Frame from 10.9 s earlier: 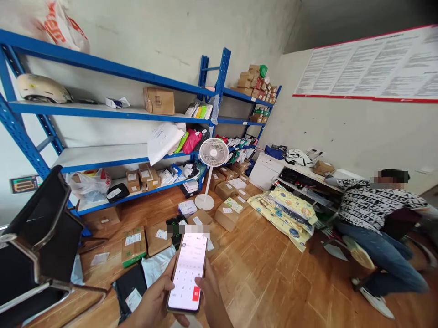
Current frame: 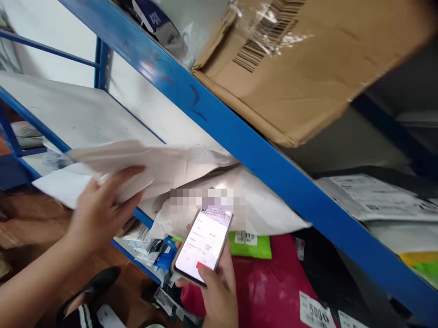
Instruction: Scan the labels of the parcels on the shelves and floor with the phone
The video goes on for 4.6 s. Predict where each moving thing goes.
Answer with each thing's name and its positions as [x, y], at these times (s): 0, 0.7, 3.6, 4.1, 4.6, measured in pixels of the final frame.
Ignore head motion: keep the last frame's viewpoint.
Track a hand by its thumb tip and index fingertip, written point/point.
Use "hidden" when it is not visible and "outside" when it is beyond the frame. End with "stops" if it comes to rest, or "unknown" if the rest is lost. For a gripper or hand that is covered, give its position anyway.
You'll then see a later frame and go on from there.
smartphone: [204, 242] [218, 251] hidden [133, 230] [126, 233]
right hand: [198, 261]/[220, 227] [220, 277]/[233, 232] unknown

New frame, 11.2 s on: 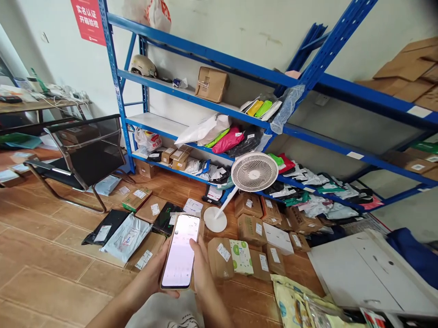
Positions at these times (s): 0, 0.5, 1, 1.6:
left hand: [171, 245]/[177, 231] [185, 256]/[179, 231] [173, 278]/[174, 232] [164, 262]/[169, 236]
right hand: [190, 237]/[185, 232] [193, 253]/[185, 241] [196, 259]/[187, 243] [174, 264]/[176, 240]

